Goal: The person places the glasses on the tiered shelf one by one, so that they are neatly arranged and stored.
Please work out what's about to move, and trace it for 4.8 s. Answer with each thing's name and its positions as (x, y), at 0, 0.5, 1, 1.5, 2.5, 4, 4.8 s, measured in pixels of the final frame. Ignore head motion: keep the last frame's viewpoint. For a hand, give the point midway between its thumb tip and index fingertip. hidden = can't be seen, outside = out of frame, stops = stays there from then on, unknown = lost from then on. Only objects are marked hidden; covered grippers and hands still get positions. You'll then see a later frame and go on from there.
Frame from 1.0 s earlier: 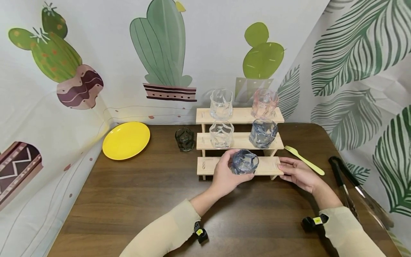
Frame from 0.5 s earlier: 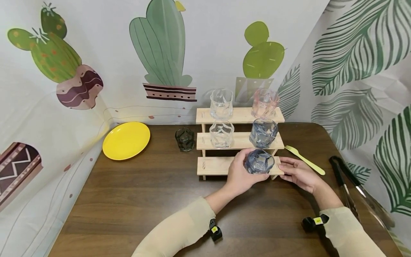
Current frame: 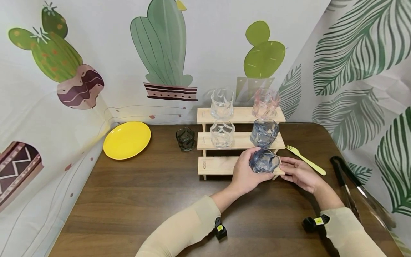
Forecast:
dark smoky faceted glass: (186, 139) (186, 139) (186, 139) (186, 139) (185, 138) (180, 148) (210, 159)
left hand: (269, 162) (265, 162) (232, 169) (189, 146) (186, 137) (182, 149) (213, 160)

